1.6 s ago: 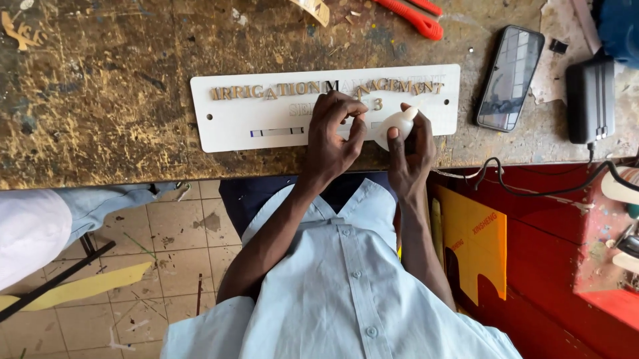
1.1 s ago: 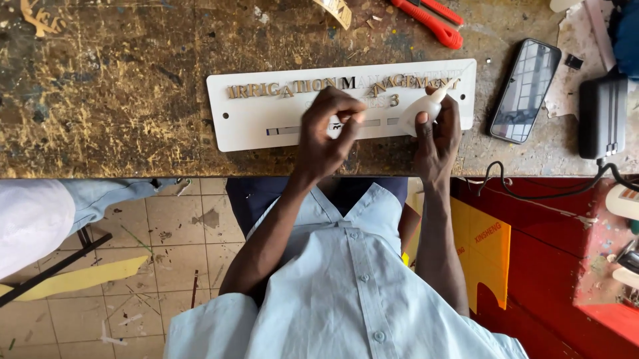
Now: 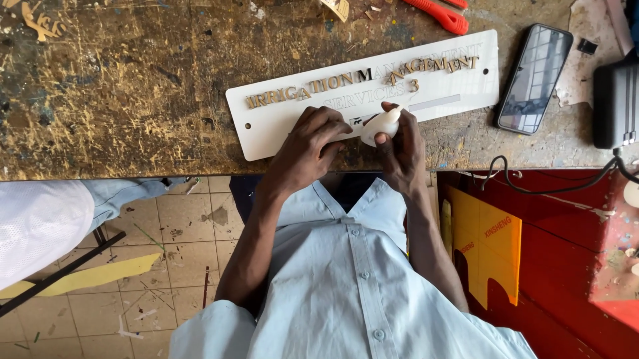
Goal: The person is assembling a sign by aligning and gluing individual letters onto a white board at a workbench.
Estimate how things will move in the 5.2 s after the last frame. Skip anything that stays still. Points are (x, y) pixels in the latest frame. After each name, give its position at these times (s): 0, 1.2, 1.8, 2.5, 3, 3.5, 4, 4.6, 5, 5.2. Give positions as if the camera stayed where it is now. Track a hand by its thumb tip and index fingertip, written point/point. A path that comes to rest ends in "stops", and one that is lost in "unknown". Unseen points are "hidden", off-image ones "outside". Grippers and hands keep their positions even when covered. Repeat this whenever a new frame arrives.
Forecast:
white sign board: (363, 95) (374, 96) (374, 98) (373, 96) (376, 95) (380, 97) (392, 83) (391, 87) (393, 84) (396, 79)
white glue bottle: (380, 128) (374, 129) (339, 148) (343, 132) (339, 141) (348, 139) (360, 131) (364, 137) (364, 128) (364, 128)
cut-out letter I: (251, 102) (251, 102) (251, 102) (251, 102) (251, 102) (236, 173) (251, 165) (265, 157) hidden hidden
cut-out letter R: (259, 100) (259, 100) (259, 100) (259, 100) (259, 100) (259, 100) (259, 100) (259, 100) (285, 121) (298, 131)
group of cut-out letters RIGA: (287, 95) (287, 95) (287, 95) (287, 95) (287, 95) (287, 95) (287, 95) (287, 95) (287, 95) (313, 124)
left hand: (343, 144)/(351, 134) (299, 114)/(323, 107) (276, 117)/(262, 97) (266, 141)/(259, 130) (270, 144)/(262, 133) (272, 143)/(266, 137) (284, 148)/(279, 142) (296, 158)/(289, 145) (302, 147)/(296, 135) (312, 137)/(307, 124)
right hand: (384, 135)/(388, 107) (355, 139)/(370, 103) (324, 157)/(325, 126) (338, 146)/(350, 108) (332, 150)/(338, 118) (339, 148)/(347, 125) (350, 140)/(367, 118) (347, 152)/(367, 126) (357, 138)/(363, 112) (357, 137)/(364, 111)

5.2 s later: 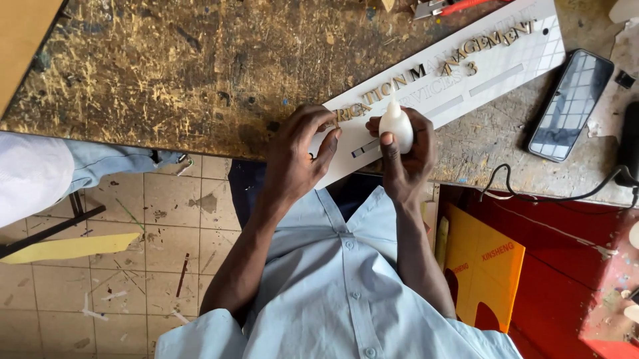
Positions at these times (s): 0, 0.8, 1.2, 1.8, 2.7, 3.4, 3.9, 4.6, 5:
white glue bottle: (395, 128) (412, 119) (387, 134) (372, 139) (368, 139) (371, 142) (379, 141) (374, 113) (316, 61)
cut-out letter R: (334, 117) (354, 107) stops
group of cut-out letters RIGA: (354, 111) (375, 102) stops
left hand: (338, 129)/(335, 114) (346, 126)/(347, 111) (298, 140)/(294, 129) (306, 137)/(300, 125) stops
right hand: (388, 136)/(398, 109) (405, 127)/(414, 105) (371, 140)/(393, 125) (357, 144)/(375, 126) (352, 143)/(370, 127) (354, 146)/(372, 128) (364, 145)/(382, 128) (360, 125)/(374, 96) (311, 75)/(320, 29)

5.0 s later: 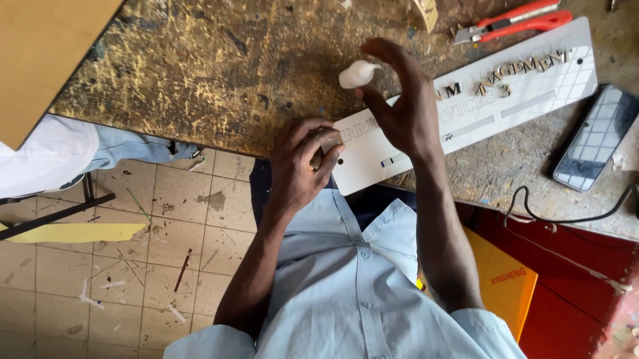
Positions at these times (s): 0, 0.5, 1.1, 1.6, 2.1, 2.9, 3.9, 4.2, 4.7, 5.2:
right hand: (352, 88)/(368, 46) (361, 151)/(355, 146) (354, 140)/(349, 138) (353, 140)/(348, 141) (354, 142)/(350, 141) (359, 144)/(347, 144) (357, 144)/(347, 144) (359, 144)/(349, 144) (357, 144)/(349, 144) (367, 142)/(360, 142)

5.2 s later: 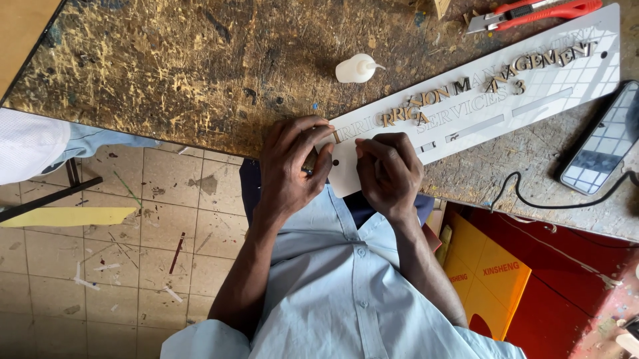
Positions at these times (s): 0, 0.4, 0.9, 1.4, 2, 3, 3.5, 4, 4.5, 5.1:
white glue bottle: (355, 70) (355, 70) (353, 63) (468, 129) (452, 135) (437, 148) (434, 141) (408, 143) stops
cut-out letter R: (386, 119) (386, 119) (386, 119) (386, 119) (383, 118) (334, 128) (335, 137) (327, 131) stops
left hand: (330, 142)/(334, 128) (317, 129)/(328, 123) (315, 131)/(324, 126) (375, 135)/(380, 119) (380, 129)/(382, 117) (332, 138)/(332, 122) (332, 146)/(334, 129) (326, 142)/(323, 125) (329, 143)/(326, 125) (330, 140)/(328, 124)
right hand: (365, 146)/(357, 145) (381, 153)/(376, 146) (338, 78)/(350, 48) (466, 131)/(519, 100) (446, 142)/(467, 127) (427, 157)/(452, 137) (425, 154)/(444, 131) (392, 148)/(413, 132) stops

